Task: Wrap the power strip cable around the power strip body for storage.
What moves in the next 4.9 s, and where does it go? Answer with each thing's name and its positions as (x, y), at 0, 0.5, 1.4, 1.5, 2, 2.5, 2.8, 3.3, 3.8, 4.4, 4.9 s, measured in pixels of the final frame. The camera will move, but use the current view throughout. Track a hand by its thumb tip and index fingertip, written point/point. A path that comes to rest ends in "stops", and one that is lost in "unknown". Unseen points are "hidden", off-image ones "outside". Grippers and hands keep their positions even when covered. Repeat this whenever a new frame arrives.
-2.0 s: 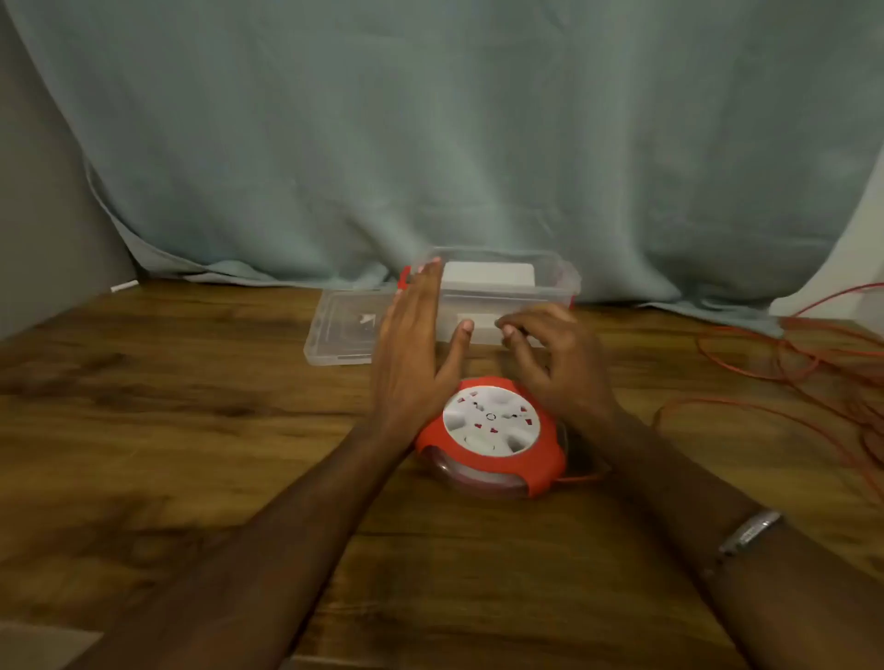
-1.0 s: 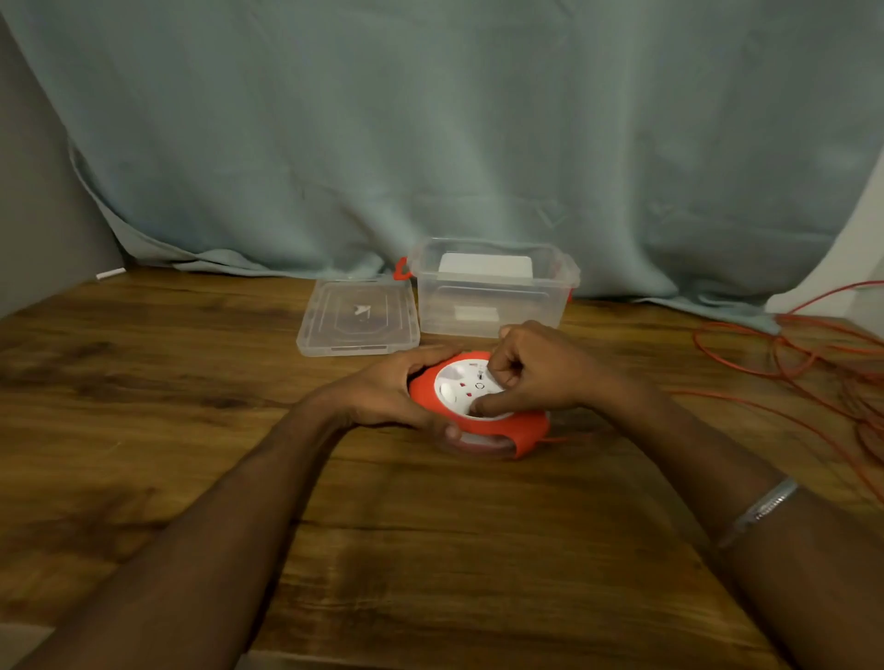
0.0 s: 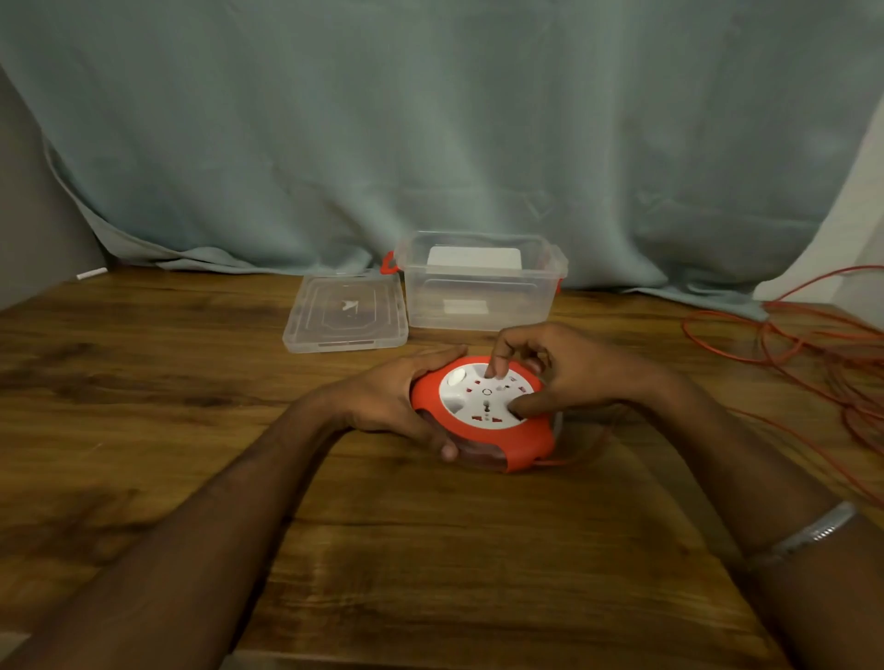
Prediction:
left hand: (447, 459)/(467, 349) (454, 453)/(465, 345) (451, 458)/(469, 348) (451, 457)/(467, 347) (454, 452)/(465, 344) (452, 451)/(469, 345) (456, 456)/(472, 349) (452, 453)/(474, 354) (458, 445)/(475, 347) stops
right hand: (509, 407)/(496, 375) (464, 406)/(535, 398) (515, 409)/(513, 382) (512, 411)/(521, 382) (474, 406)/(542, 385) (517, 392)/(493, 367) (518, 399)/(492, 369) (518, 414)/(527, 375) (474, 394)/(533, 385) (527, 388)/(527, 375) (524, 402)/(535, 374)

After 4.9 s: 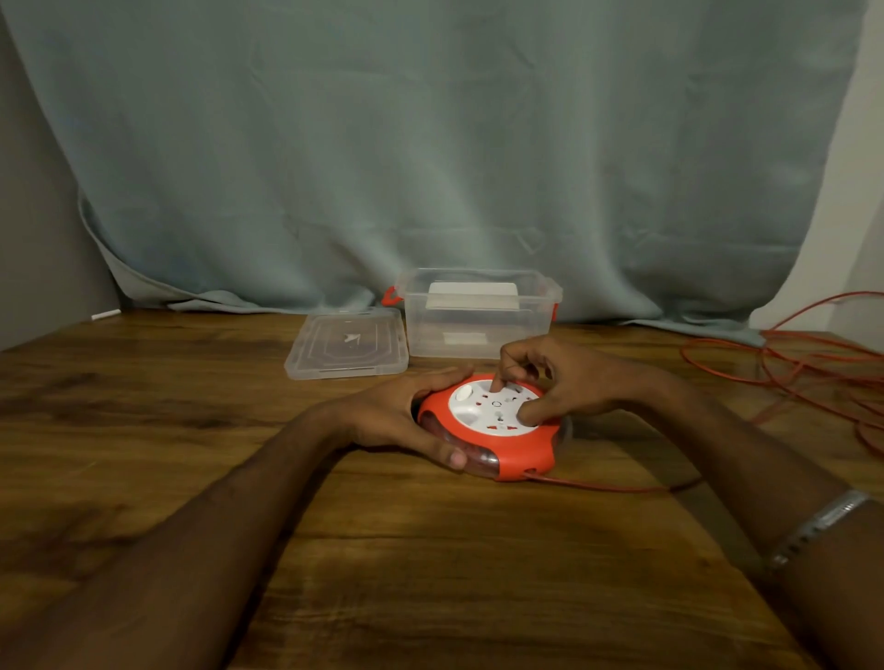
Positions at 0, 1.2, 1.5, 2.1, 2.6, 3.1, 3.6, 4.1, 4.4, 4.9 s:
right hand: (523, 415)/(533, 386) (499, 420)/(533, 397) (488, 419)/(541, 403) (526, 414)/(485, 387) (529, 424)/(499, 364) (515, 429)/(493, 376) (508, 429)/(534, 407) (483, 417)/(541, 404) (534, 411)/(499, 391) (539, 429)/(496, 366)

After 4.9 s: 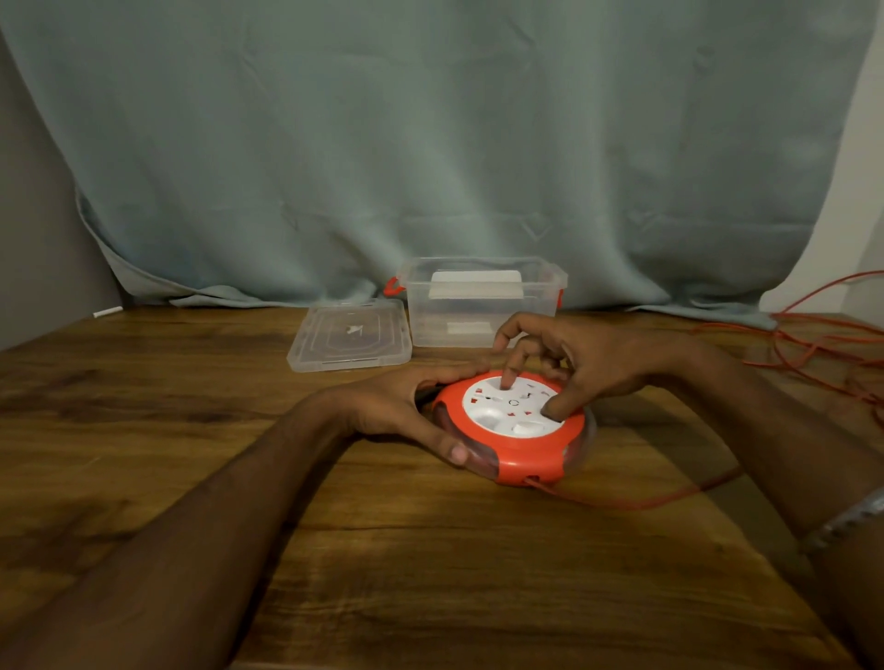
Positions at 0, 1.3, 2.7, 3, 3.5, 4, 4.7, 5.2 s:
round orange and white power strip reel with cable: (512, 423) (511, 415) (502, 410) (503, 411) (504, 412) (496, 407) (503, 408) (505, 410)
left hand: (463, 464)/(489, 367) (466, 456)/(490, 366) (470, 455)/(489, 365) (473, 454)/(483, 360) (471, 449)/(478, 356) (470, 444)/(483, 362) stops
right hand: (547, 417)/(501, 354) (547, 402)/(517, 376) (485, 392)/(512, 379) (535, 393)/(491, 353) (529, 410)/(507, 349) (481, 401)/(545, 392) (533, 398)/(495, 372) (534, 407)/(497, 352)

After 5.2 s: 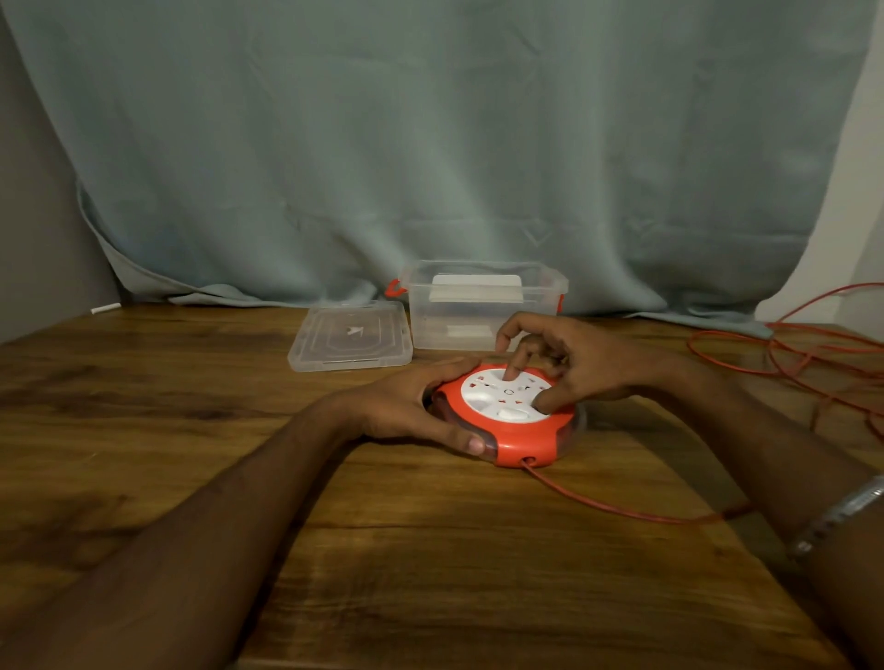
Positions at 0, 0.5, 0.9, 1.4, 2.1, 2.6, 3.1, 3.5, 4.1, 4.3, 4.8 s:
left hand: (475, 440)/(485, 355) (474, 451)/(490, 364) (477, 452)/(488, 363) (473, 457)/(494, 368) (477, 463)/(478, 362) (477, 457)/(493, 371) (476, 456)/(485, 363) (478, 457)/(487, 365) (477, 456)/(492, 369) (477, 457)/(494, 368) (477, 461)/(484, 366)
right hand: (537, 410)/(500, 354) (520, 416)/(551, 395) (485, 401)/(542, 416) (528, 409)/(523, 395) (521, 415)/(543, 386) (489, 395)/(530, 394) (534, 411)/(506, 345) (505, 414)/(531, 391) (532, 400)/(509, 378) (540, 405)/(509, 377) (525, 419)/(538, 377)

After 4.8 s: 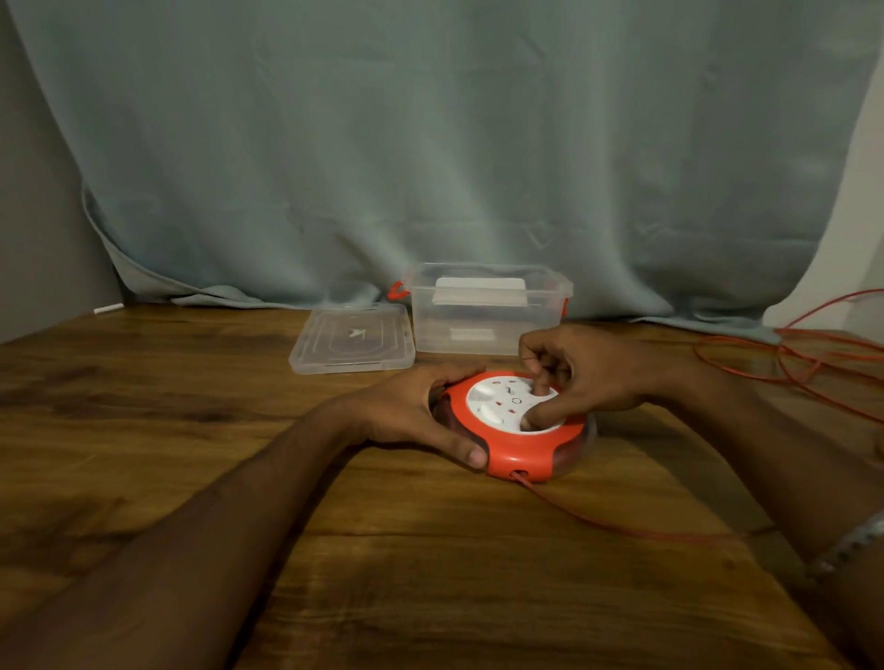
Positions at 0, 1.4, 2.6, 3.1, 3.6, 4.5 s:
left hand: (480, 467)/(488, 370) (480, 468)/(490, 367) (483, 462)/(498, 372) (477, 471)/(504, 380) (479, 469)/(502, 370) (478, 468)/(507, 378)
right hand: (529, 425)/(543, 381) (547, 422)/(539, 375) (554, 400)/(508, 378) (557, 414)/(491, 360) (539, 429)/(503, 364) (548, 413)/(512, 390)

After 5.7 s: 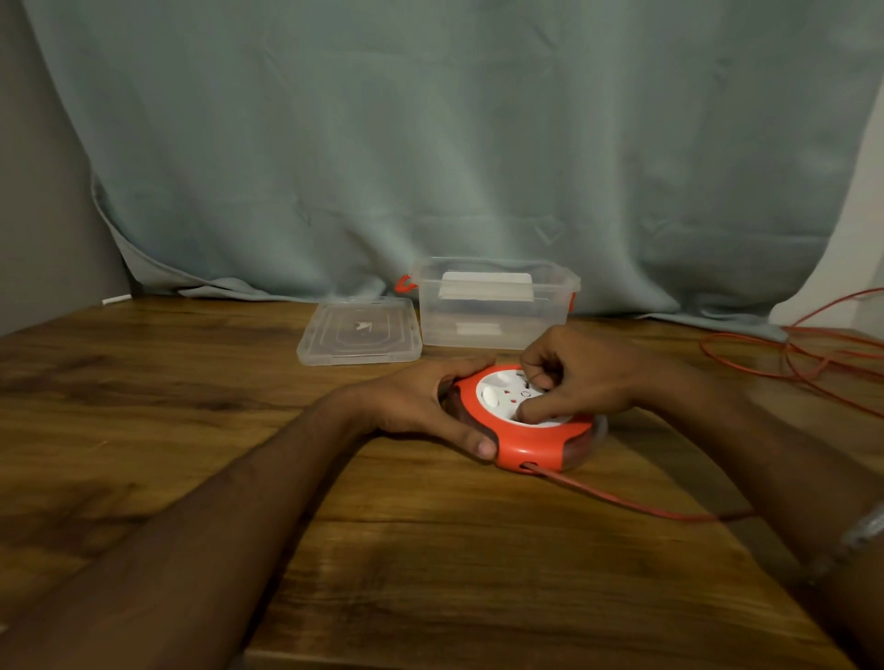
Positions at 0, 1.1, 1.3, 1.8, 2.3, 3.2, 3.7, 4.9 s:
left hand: (492, 460)/(497, 360) (483, 462)/(504, 364) (483, 461)/(503, 362) (490, 460)/(502, 363) (492, 460)/(511, 367) (492, 458)/(502, 364) (485, 454)/(514, 369) (491, 462)/(501, 363)
right hand: (522, 414)/(559, 392) (563, 426)/(523, 356) (555, 431)/(529, 361) (523, 415)/(568, 395) (552, 400)/(521, 373) (521, 418)/(548, 391) (534, 398)/(527, 383) (532, 426)/(554, 389)

